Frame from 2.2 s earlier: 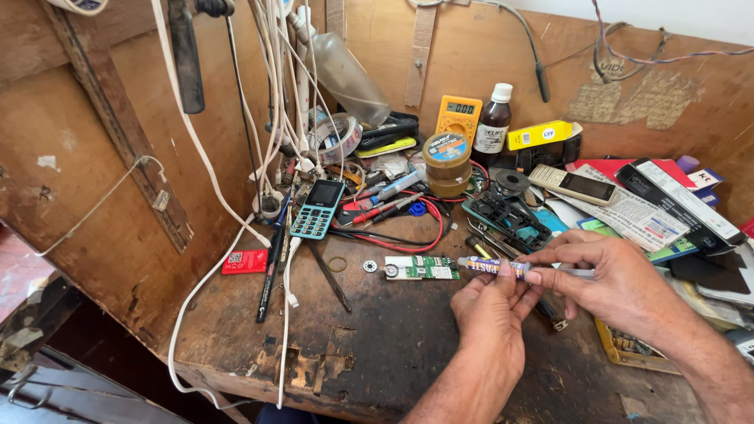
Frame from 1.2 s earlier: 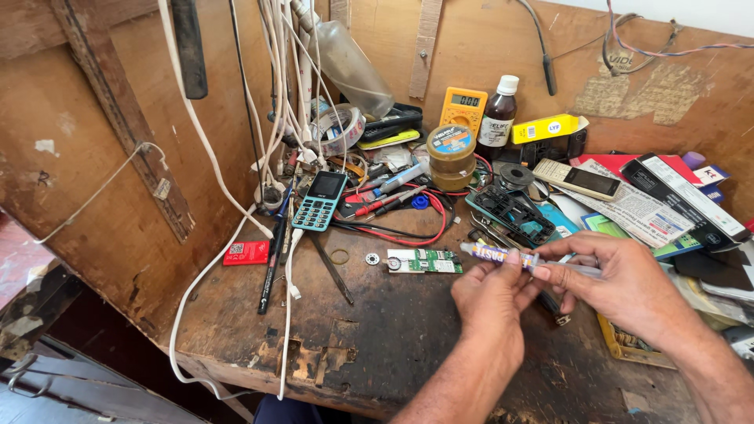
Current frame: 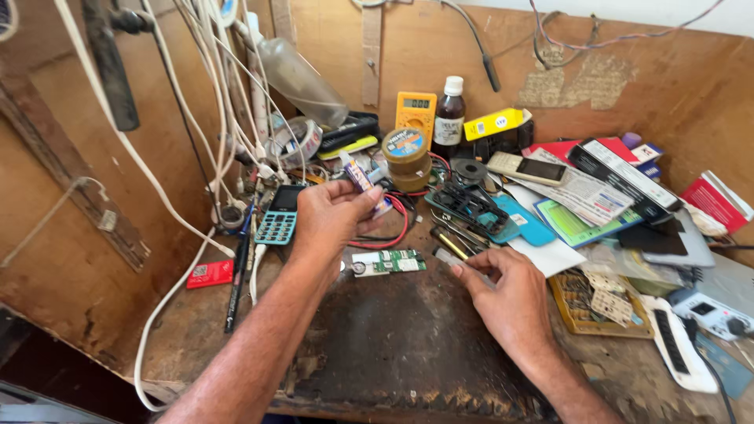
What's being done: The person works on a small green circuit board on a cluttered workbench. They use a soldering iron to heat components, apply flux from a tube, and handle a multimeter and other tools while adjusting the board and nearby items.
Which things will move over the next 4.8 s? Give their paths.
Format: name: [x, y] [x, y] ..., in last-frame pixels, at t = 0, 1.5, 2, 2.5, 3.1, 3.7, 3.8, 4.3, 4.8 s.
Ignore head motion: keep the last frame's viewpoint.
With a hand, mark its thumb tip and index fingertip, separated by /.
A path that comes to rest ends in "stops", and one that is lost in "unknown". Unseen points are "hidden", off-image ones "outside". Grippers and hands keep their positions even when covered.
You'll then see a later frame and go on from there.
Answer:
purple and white flux paste tube: [362, 181] [386, 209] [444, 247] [414, 221] [363, 211] [317, 170] [318, 174] [366, 214] [401, 214]
left hand: [376, 191]/[374, 190] [397, 234]/[388, 220] [458, 269]/[442, 262] [423, 241]/[412, 223] [367, 232]/[359, 207] [328, 189]/[319, 176] [330, 193]/[321, 180] [368, 232]/[363, 207] [417, 225]/[409, 220]
right hand: [458, 272]/[474, 271] [466, 269]/[476, 265] [470, 272]/[477, 265] [466, 269]/[478, 267] [465, 269]/[477, 266] [465, 270]/[476, 265] [465, 270]/[476, 265] [463, 270]/[477, 267] [458, 263]/[477, 237]

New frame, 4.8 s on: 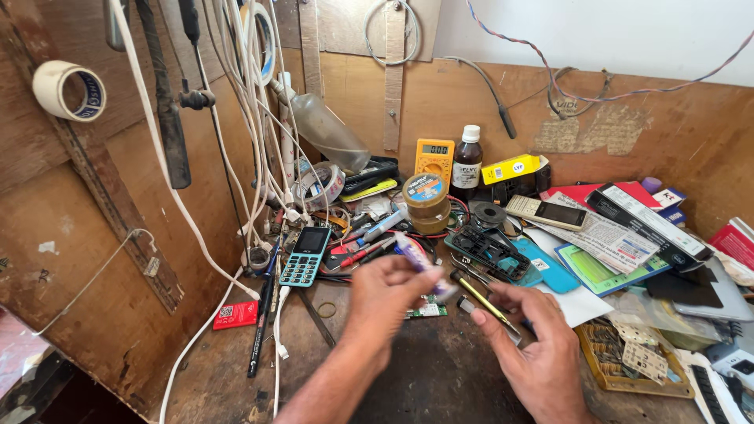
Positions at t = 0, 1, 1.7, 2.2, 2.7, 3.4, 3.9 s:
purple and white flux paste tube: [421, 263] [478, 270] [463, 274] [462, 273] [464, 272] [464, 274] [477, 269]
left hand: [437, 275]/[429, 269] [417, 316]/[417, 274] [417, 316]/[414, 280] [417, 317]/[414, 281] [414, 318]/[413, 283] [415, 317]/[411, 286] [422, 323]/[421, 283]
right hand: [479, 314]/[497, 288] [481, 268]/[490, 244] [461, 270]/[468, 249] [461, 271]/[470, 250] [463, 269]/[474, 249] [462, 268]/[473, 251] [479, 260]/[492, 247]

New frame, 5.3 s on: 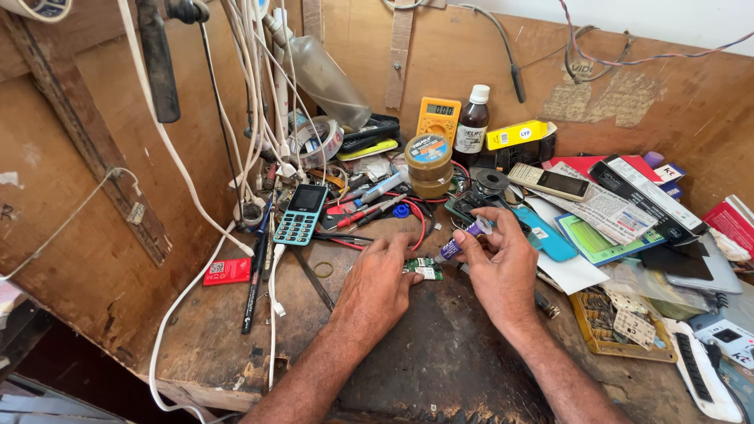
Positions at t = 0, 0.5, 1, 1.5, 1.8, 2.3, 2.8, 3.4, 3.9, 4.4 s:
purple and white flux paste tube: [463, 239] [465, 239] [486, 228] [530, 227] [518, 227] [433, 213] [351, 205] [361, 207] [367, 211] [359, 217]
small green circuit board: [422, 270] [421, 268] [418, 268] [422, 266] [401, 268] stops
left hand: [416, 276]/[407, 240] [416, 277]/[407, 240] [413, 279]/[406, 240] [421, 276]/[418, 243] [482, 264]/[471, 232] [450, 214]/[445, 210] [364, 209]/[357, 195] [370, 223]/[365, 202] [376, 228]/[374, 210] [367, 235]/[368, 212]
right hand: [459, 232]/[471, 212] [463, 232]/[476, 214] [498, 218]/[507, 210] [553, 226]/[555, 221] [543, 232]/[532, 235] [515, 254]/[508, 257] [437, 270]/[437, 262] [487, 238]/[487, 232] [445, 225]/[444, 218] [402, 212]/[403, 199]

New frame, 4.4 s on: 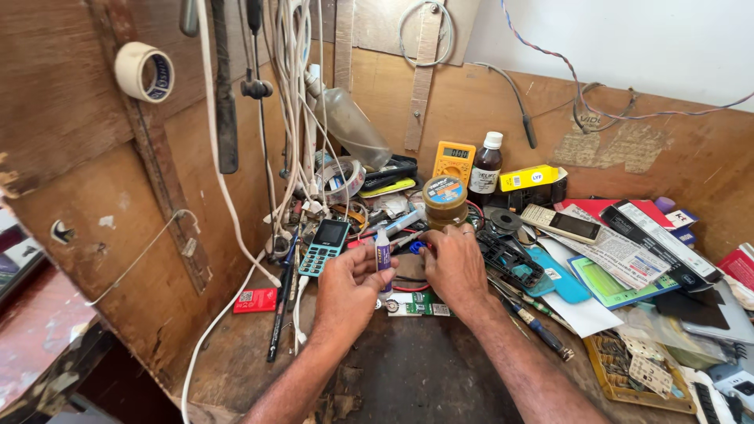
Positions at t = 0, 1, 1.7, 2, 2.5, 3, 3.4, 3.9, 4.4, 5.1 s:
purple and white flux paste tube: [383, 256] [376, 251] [457, 284] [467, 275] [482, 279] [485, 274] [490, 270] [488, 273] [484, 275] [482, 277]
small clear tube cap: hidden hidden hidden hidden hidden hidden [449, 245] [467, 249] [464, 257] [461, 259]
left hand: [390, 274]/[391, 251] [386, 265]/[383, 246] [450, 307]/[440, 269] [391, 260]/[403, 244] [371, 243]/[370, 229] [391, 237]/[389, 226] [445, 244]/[454, 234] [461, 246]/[469, 240] [461, 252]/[465, 246] [456, 255]/[467, 231]
right hand: [423, 252]/[424, 239] [532, 264]/[531, 259] [451, 303]/[452, 288] [461, 281]/[468, 278] [474, 281]/[485, 275] [477, 277]/[488, 268] [485, 277]/[490, 264] [490, 279]/[487, 267] [486, 280]/[486, 270] [489, 280]/[482, 276]

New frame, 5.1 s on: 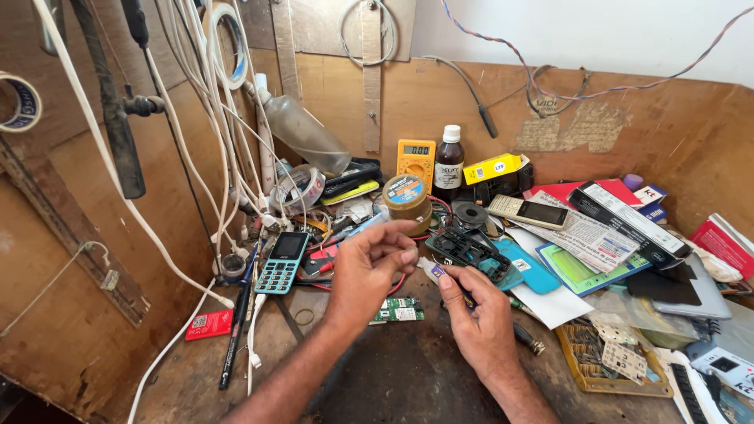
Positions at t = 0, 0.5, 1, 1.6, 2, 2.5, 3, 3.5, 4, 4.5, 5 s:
small clear tube cap: [413, 259] [404, 256] [402, 251] [415, 258] [417, 259] [424, 256] [432, 258] [435, 254] [433, 257] [436, 259] hidden
left hand: [407, 255]/[416, 229] [399, 259]/[403, 228] [394, 251]/[403, 243] [409, 253]/[416, 245] [412, 255]/[419, 247] [419, 252]/[427, 242] [430, 251]/[429, 249] [434, 252]/[439, 245] [433, 250]/[437, 215] [433, 252]/[429, 256] [402, 245]/[405, 244]
right hand: [444, 277]/[440, 274] [447, 275]/[444, 268] [444, 275]/[441, 267] [437, 277]/[436, 268] [438, 278]/[437, 269] [451, 275]/[439, 278] [457, 270]/[440, 281] [460, 267]/[442, 281] [457, 270]/[442, 282] [460, 268]/[447, 291] [450, 271]/[438, 261]

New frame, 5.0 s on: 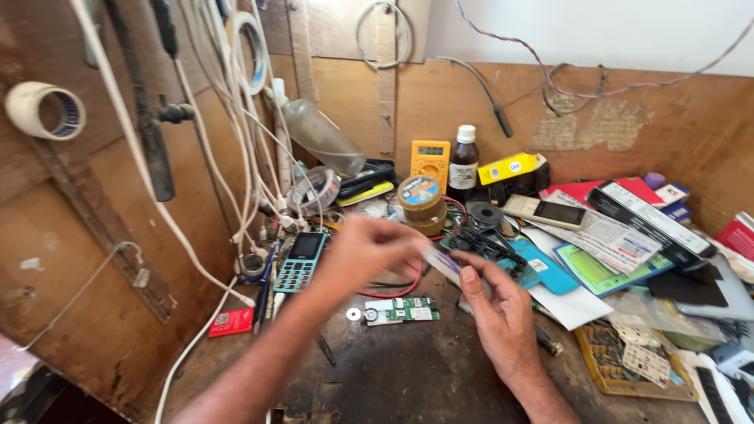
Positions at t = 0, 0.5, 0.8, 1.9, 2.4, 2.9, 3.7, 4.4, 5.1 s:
purple and white flux paste tube: [448, 266] [359, 218] [368, 232] [358, 246] stops
small green circuit board: [402, 311] [402, 311] [402, 311] [424, 315] [421, 314] [423, 315] [422, 315] [401, 320] [401, 320]
left hand: [420, 244]/[421, 244] [350, 218]/[347, 215] [347, 240]/[342, 230] [419, 328]/[412, 292] [419, 329]/[412, 287] [420, 328]/[412, 292] [420, 314]/[408, 297] [412, 268]/[414, 252] [348, 214]/[351, 203]
right hand: [466, 271]/[454, 261] [483, 265]/[477, 259] [484, 265]/[481, 265] [462, 322]/[482, 303] [479, 323]/[500, 312] [476, 310]/[499, 298] [557, 280]/[566, 273] [653, 282]/[657, 272] [493, 241]/[502, 233]

